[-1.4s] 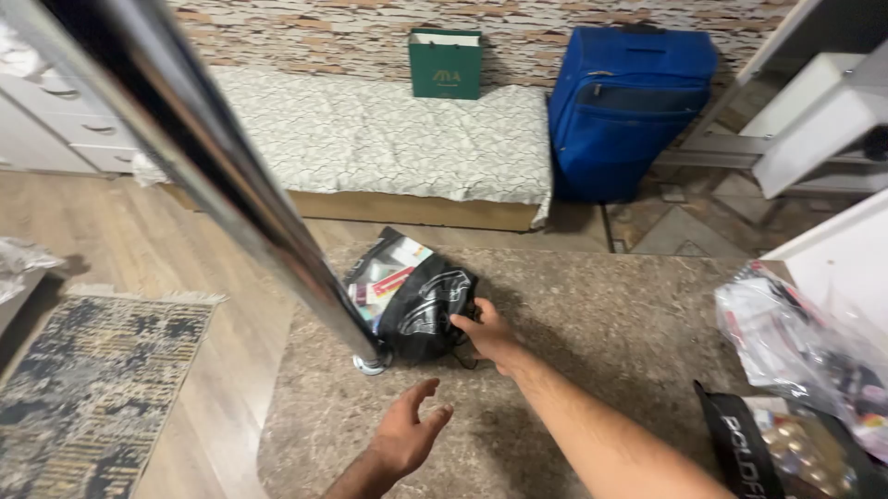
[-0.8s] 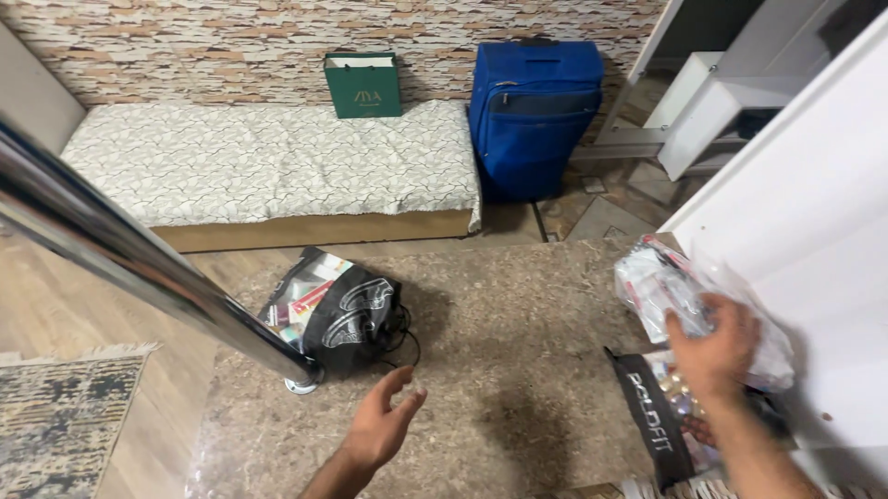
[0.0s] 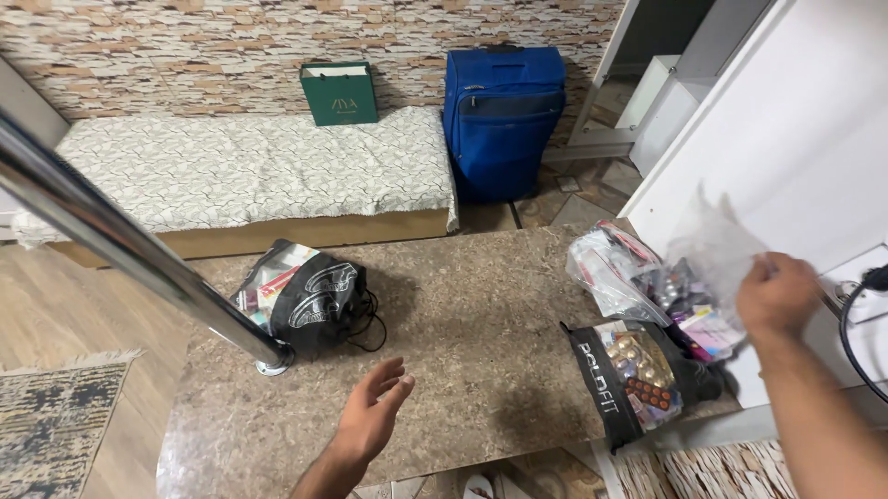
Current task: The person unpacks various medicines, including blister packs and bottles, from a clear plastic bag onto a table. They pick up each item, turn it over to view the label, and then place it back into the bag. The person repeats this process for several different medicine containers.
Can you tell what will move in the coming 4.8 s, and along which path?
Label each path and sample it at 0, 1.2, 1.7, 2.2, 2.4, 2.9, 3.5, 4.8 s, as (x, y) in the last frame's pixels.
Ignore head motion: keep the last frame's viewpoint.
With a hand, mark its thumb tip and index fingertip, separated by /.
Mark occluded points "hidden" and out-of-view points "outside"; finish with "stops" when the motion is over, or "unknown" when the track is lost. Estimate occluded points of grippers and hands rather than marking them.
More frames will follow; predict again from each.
clear plastic zip bag: (705, 288) (526, 339) (470, 326) (471, 325) (470, 326) (476, 333) (476, 336) (477, 350)
left hand: (409, 380)/(401, 362) (453, 354)/(446, 340) (460, 333)/(465, 339) (464, 349)/(461, 361) (470, 351)/(464, 365) (480, 361)/(471, 375) (465, 353)/(461, 368) (390, 333)/(391, 334)
right hand: (764, 268)/(766, 264) (563, 283)/(562, 281) (461, 357)/(464, 339) (464, 373)/(467, 354) (466, 373)/(466, 357) (483, 380)/(473, 371) (494, 345)/(493, 346) (515, 335)/(524, 348)

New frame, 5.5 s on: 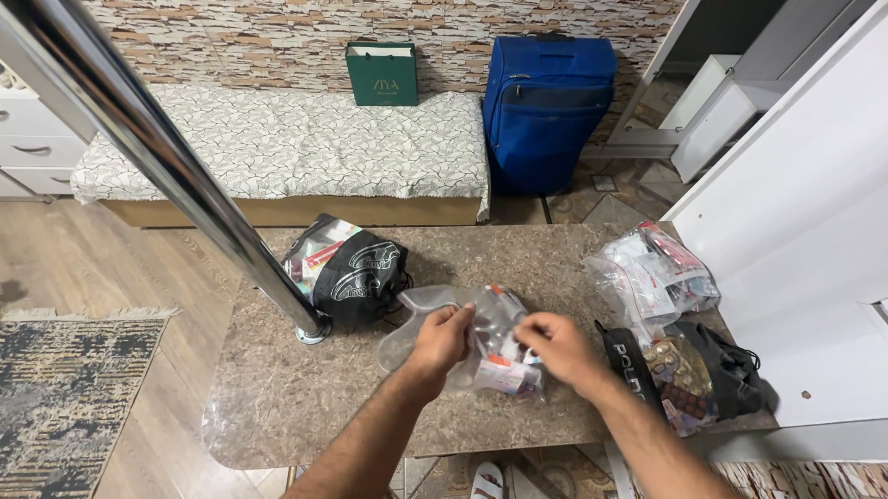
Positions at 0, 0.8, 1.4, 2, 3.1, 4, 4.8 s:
clear plastic zip bag: (479, 344) (477, 348) (467, 350) (482, 350) (492, 377) (479, 366) (490, 364)
white tube with orange cap: hidden (498, 368) (485, 372) (491, 361) (434, 390) hidden (486, 318)
pastel pink and blue medicine box: hidden hidden hidden hidden (468, 343) (444, 364) hidden
pastel pink and blue medicine box: (499, 376) (493, 385) (477, 388) (496, 379) (508, 401) (480, 382) (493, 381)
purple medicine box: hidden hidden hidden hidden (552, 402) (505, 403) (520, 409)
left hand: (470, 307)/(472, 329) (461, 331)/(464, 341) (444, 333)/(453, 340) (415, 331)/(425, 336) (407, 379)/(409, 379) (459, 410)/(444, 389) (469, 392)/(434, 368)
right hand: (519, 335)/(516, 338) (541, 366)/(539, 365) (518, 377)/(517, 381) (550, 338)/(547, 339) (538, 342)/(536, 347) (515, 301)/(512, 303) (525, 312)/(517, 316)

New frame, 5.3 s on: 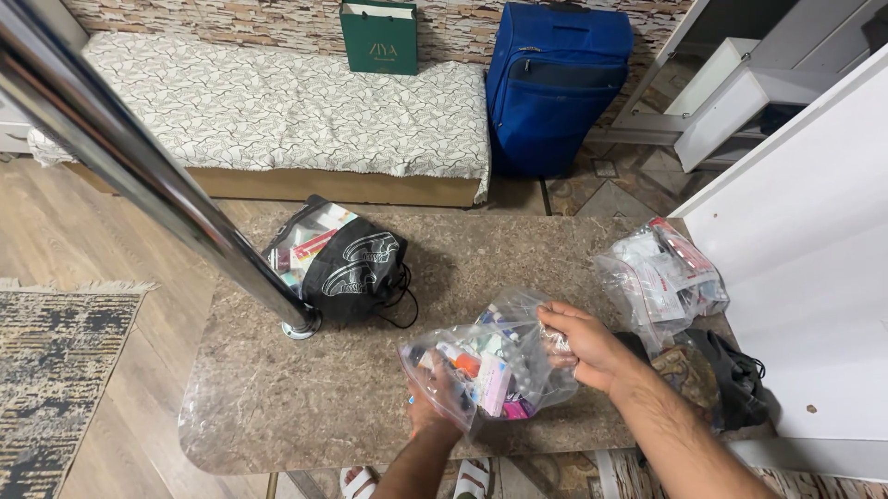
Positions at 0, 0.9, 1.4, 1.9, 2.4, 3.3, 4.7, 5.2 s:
clear plastic zip bag: (493, 365) (507, 344) (494, 341) (504, 339) (531, 332) (591, 309) (628, 299) (630, 310)
blue bottle with orange cap: (417, 421) (363, 411) (365, 403) (363, 404) (363, 403) (364, 402) hidden hidden
white tube with orange cap: (461, 360) (448, 351) (441, 353) (437, 355) (443, 368) stops
pastel pink and blue medicine box: hidden hidden hidden hidden hidden hidden (409, 386) (395, 371)
pastel pink and blue medicine box: (493, 384) (476, 352) (472, 363) stops
purple medicine box: (516, 409) (519, 387) (519, 372) (496, 363) (493, 361) (506, 394) stops
brown bottle with red and white label: hidden hidden hidden hidden hidden hidden (424, 399) (404, 437)
silver blister pack of oblong tablets: hidden hidden hidden hidden hidden (605, 296) (553, 328) (546, 332)
left hand: (468, 409)/(430, 353) (430, 410)/(417, 353) (410, 410)/(430, 352) (411, 408)/(423, 354) (404, 414)/(423, 355) (413, 409)/(423, 354) (406, 417)/(400, 351) (400, 438)/(372, 360)
right hand: (541, 313)/(540, 315) (589, 294)/(585, 300) (571, 283)/(575, 285) (585, 273)/(591, 273) (606, 262)/(616, 276) (631, 266)/(640, 270) (733, 238)/(750, 254) (759, 270)/(752, 275)

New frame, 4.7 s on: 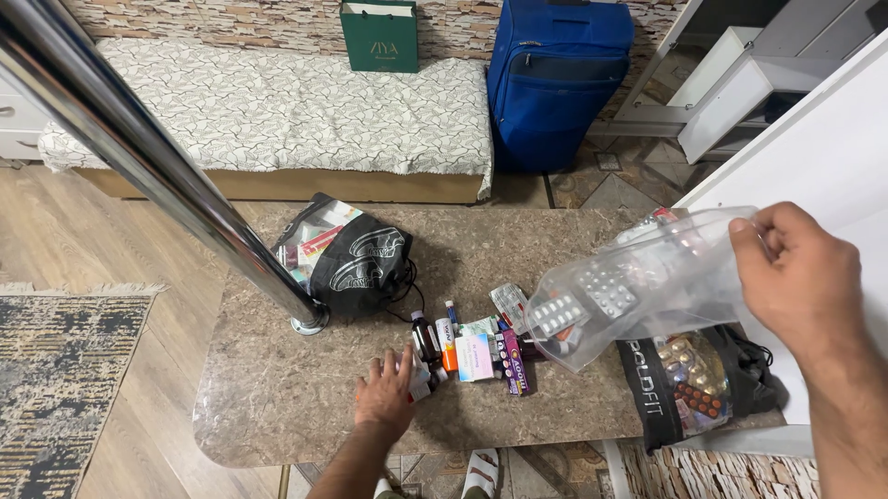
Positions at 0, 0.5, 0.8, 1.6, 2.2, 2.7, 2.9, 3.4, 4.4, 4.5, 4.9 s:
clear plastic zip bag: (631, 281) (633, 292) (620, 300) (427, 453) (407, 410) (399, 424) (383, 398) (357, 416) stops
pastel pink and blue medicine box: (418, 377) (403, 363) (400, 369) stops
brown bottle with red and white label: (431, 380) (413, 415) stops
silver blister pack of oblong tablets: (558, 315) (551, 318) hidden hidden hidden hidden hidden (577, 372) stops
left hand: (415, 408)/(408, 344) (409, 429)/(381, 353) (393, 409)/(363, 354) (381, 359)/(381, 327) (357, 358)/(367, 342) (347, 357)/(347, 342) (320, 328)/(323, 320) (268, 347)/(240, 328) (316, 425)/(295, 415) (314, 411)/(295, 404) (307, 363)/(285, 359)
right hand: (738, 224)/(755, 240) (765, 256)/(757, 261) (750, 264)/(740, 280) (623, 267)/(586, 271) (602, 263)/(576, 260) (599, 275)/(581, 273) (576, 284)/(569, 279) (502, 363)/(503, 334) (453, 388)/(449, 396) (450, 363)/(446, 370) (434, 318)/(431, 325)

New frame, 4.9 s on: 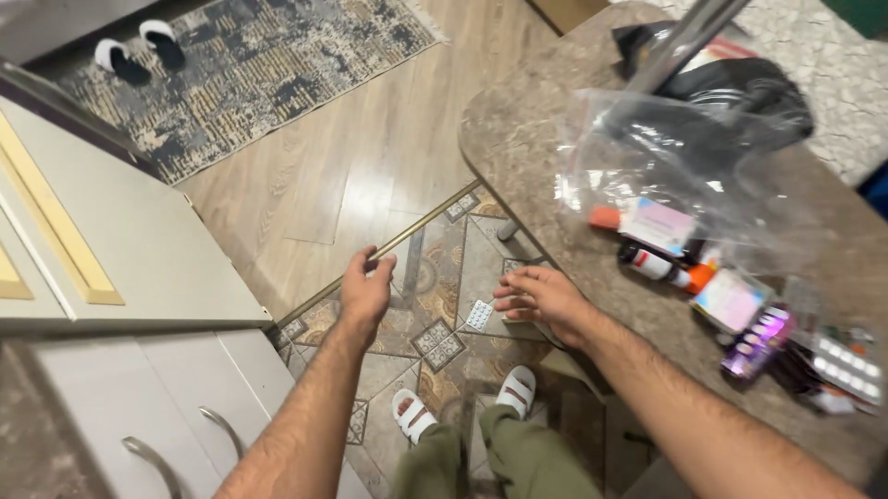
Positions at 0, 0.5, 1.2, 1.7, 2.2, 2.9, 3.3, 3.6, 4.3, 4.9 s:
silver blister pack with red and white label: (479, 316) (479, 316) (479, 316) (556, 396) (572, 422) (585, 347) (596, 291) (583, 248) (523, 314) (631, 241)
left hand: (392, 258)/(374, 249) (411, 261)/(391, 253) (451, 265)/(431, 256) (488, 261)/(466, 250) (522, 261)/(498, 249) (535, 266)/(510, 252) (533, 265)/(509, 253) (510, 273)/(489, 259) (467, 329)/(468, 329) (498, 321)/(502, 322)
right hand: (512, 277)/(505, 283) (510, 291)/(504, 298) (525, 357)/(529, 353) (540, 406)/(562, 375) (548, 452)/(577, 410) (581, 439)/(594, 431) (576, 330)/(582, 314) (543, 303)/(565, 285) (479, 372)/(484, 352) (533, 350)/(535, 331)

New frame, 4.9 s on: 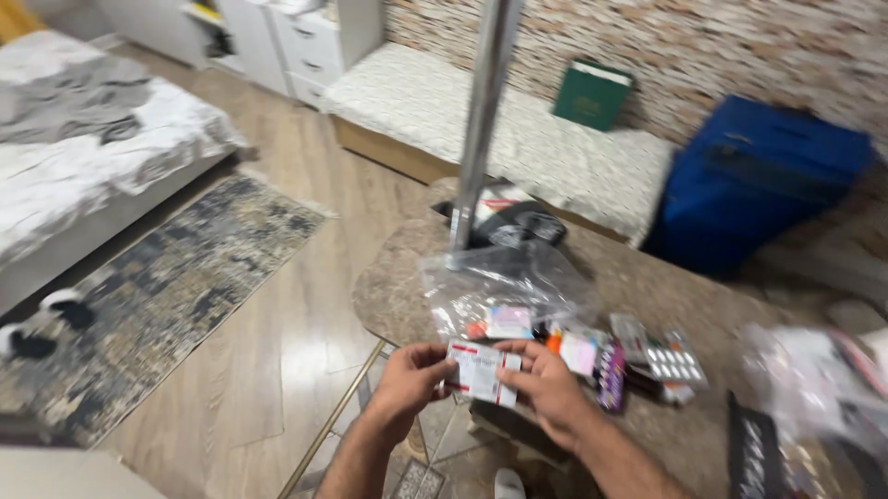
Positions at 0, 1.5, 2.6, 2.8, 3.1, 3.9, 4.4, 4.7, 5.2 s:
silver blister pack with red and white label: (483, 373) (493, 304) (511, 296) (519, 300) (528, 302) (547, 308) (546, 295) (553, 295) (554, 296)
left hand: (455, 361)/(461, 359) (454, 298)/(464, 288) (492, 304)/(497, 303) (495, 298)/(503, 297) (504, 310)/(504, 304) (500, 286)/(506, 285) (510, 283)/(507, 271) (516, 302)/(518, 306) (501, 270)/(503, 309)
right hand: (498, 376)/(494, 354) (522, 309)/(511, 288) (521, 315)/(516, 293) (530, 308)/(523, 294) (543, 303)/(537, 290) (574, 318)/(563, 300) (588, 313)/(583, 282) (590, 315)/(585, 286) (588, 314)/(584, 301)

